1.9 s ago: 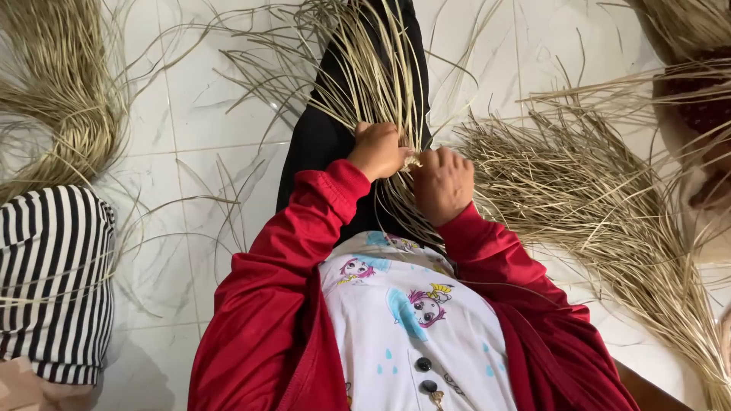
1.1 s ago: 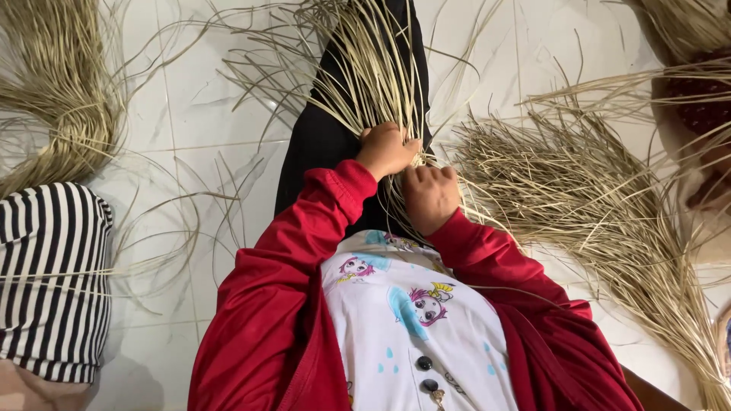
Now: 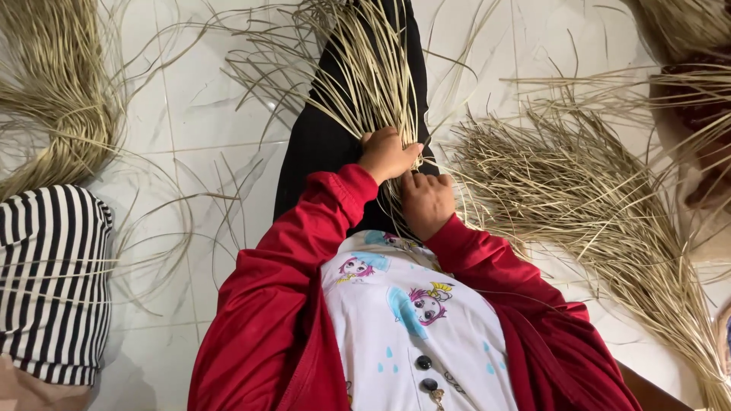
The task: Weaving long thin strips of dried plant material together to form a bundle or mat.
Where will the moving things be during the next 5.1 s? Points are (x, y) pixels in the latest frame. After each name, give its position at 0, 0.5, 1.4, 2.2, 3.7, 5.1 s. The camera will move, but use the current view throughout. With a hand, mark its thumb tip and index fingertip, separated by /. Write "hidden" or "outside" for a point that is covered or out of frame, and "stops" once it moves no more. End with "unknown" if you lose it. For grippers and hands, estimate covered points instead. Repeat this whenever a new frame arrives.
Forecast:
partly woven bundle of dried straw strips: (405, 132) (407, 132) (402, 135) (414, 102) (414, 178) (408, 133)
left hand: (421, 147)/(398, 141) (423, 154)/(402, 144) (423, 157)/(400, 153) (425, 115)/(416, 118) unknown
right hand: (405, 184)/(405, 178) (422, 172)/(431, 162) (408, 196)/(405, 195) (487, 94)/(442, 93) (421, 208)/(434, 220) (415, 156)/(406, 164)

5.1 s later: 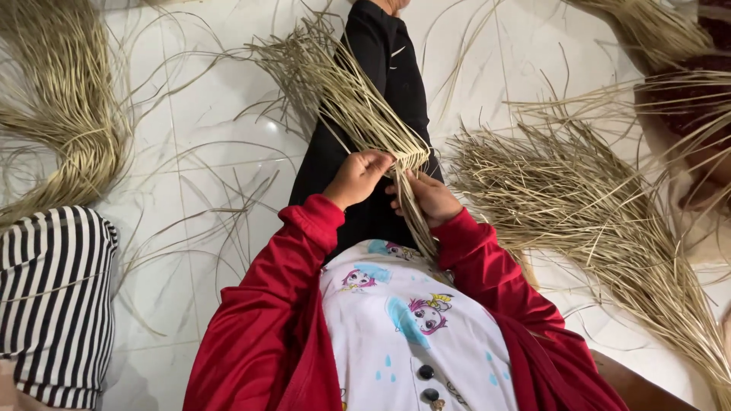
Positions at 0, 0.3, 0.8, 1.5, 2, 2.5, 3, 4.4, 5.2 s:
left hand: (391, 158)/(396, 166) (401, 168)/(396, 167) (399, 165)/(392, 180) (416, 165)/(407, 153) (424, 176)/(422, 162) (428, 170)/(418, 168) (421, 174)/(422, 166) (389, 166)/(387, 159) (406, 170)/(396, 157)
right hand: (411, 170)/(402, 178) (416, 164)/(397, 182) (400, 173)/(391, 185) (437, 247)/(432, 222) (539, 227)/(542, 229) (430, 164)/(430, 164) (432, 160)/(430, 164) (440, 158)/(413, 131) (435, 158)/(418, 141)

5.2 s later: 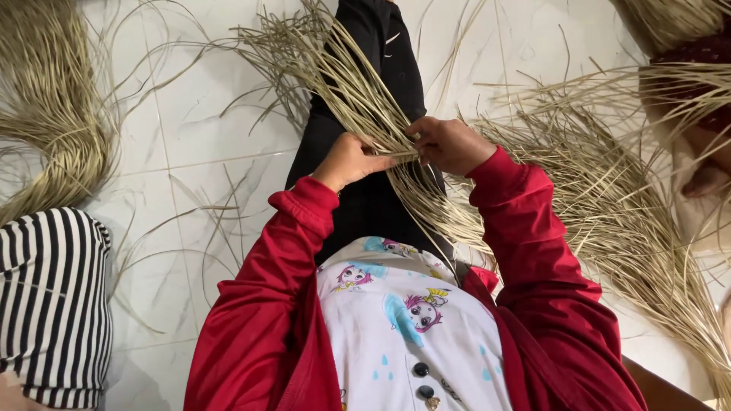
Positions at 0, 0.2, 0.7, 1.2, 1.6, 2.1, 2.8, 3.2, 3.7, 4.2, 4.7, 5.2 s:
partly woven bundle of dried straw strips: (397, 144) (399, 145) (400, 145) (396, 145) (397, 145) (396, 144) (398, 146) (398, 142) (398, 137) (389, 130) (403, 137) (403, 139)
left hand: (399, 162)/(389, 149) (405, 166)/(396, 144) (398, 168)/(393, 152) (406, 165)/(400, 156) (403, 169)/(392, 163) (407, 165)/(397, 165) (394, 164)/(390, 157) (398, 164)/(394, 159) (404, 158)/(394, 156) (397, 157)/(394, 156) stops
right hand: (428, 149)/(410, 133) (425, 153)/(412, 137) (426, 154)/(419, 138) (410, 165)/(402, 128) (416, 155)/(412, 137) (412, 159)/(405, 132) (423, 156)/(412, 119) (410, 160)/(399, 123) (406, 158)/(406, 134) (392, 150)/(395, 146) (395, 174)/(398, 169) (405, 175)/(398, 171)

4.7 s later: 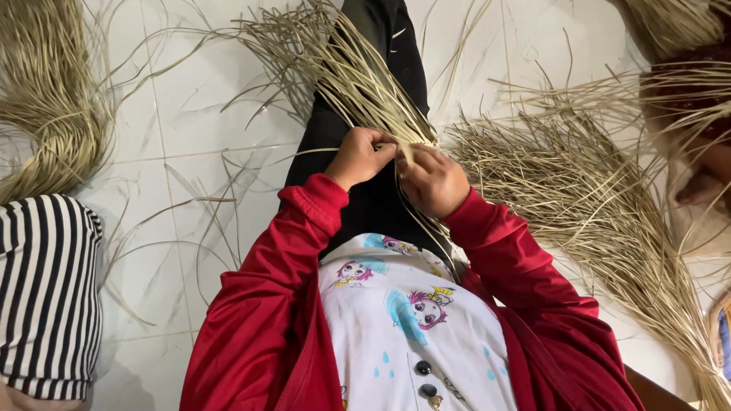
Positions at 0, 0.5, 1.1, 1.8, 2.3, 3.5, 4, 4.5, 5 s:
partly woven bundle of dried straw strips: (409, 135) (409, 137) (409, 136) (409, 135) (399, 130) (388, 123) (382, 122) (403, 129) (407, 130)
right hand: (400, 171)/(403, 167) (409, 174)/(403, 168) (411, 174)/(406, 171) (405, 170)/(404, 173) (407, 147)/(408, 145) (399, 142)/(402, 126) (399, 143)/(391, 137) (415, 154)/(413, 151) (401, 168)/(400, 166)

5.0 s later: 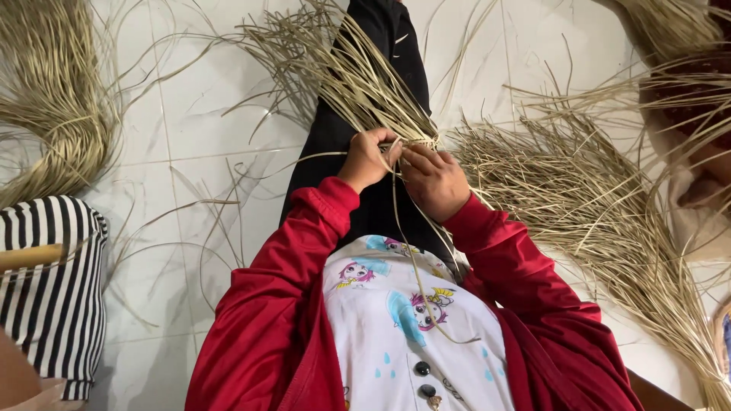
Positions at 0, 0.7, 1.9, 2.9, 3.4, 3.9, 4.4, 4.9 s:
partly woven bundle of dried straw strips: (409, 131) (409, 130) (403, 130) (393, 124) (406, 129) stops
right hand: (403, 170)/(402, 167) (411, 164)/(415, 159) (413, 148)/(412, 99) (409, 142)/(405, 143) (412, 163)/(409, 160) (408, 166)/(402, 160) (406, 158)/(415, 171) (411, 161)/(408, 163)

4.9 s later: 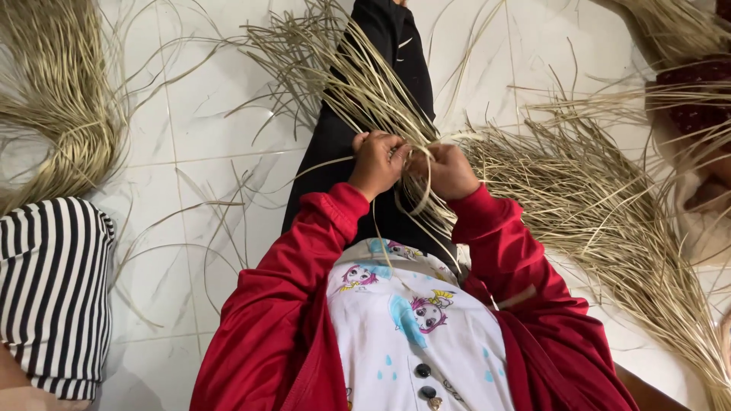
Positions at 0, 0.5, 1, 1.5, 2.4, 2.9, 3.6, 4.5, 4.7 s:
partly woven bundle of dried straw strips: (411, 135) (398, 126) (396, 126) (398, 126) (413, 134) stops
right hand: (415, 163)/(412, 166) (418, 136)/(412, 134) (418, 147)/(408, 144) (406, 156)/(416, 148) (427, 172)/(428, 172) (424, 156)/(420, 154) (413, 166)/(421, 167) (422, 170)/(423, 169) (417, 171)/(417, 177)

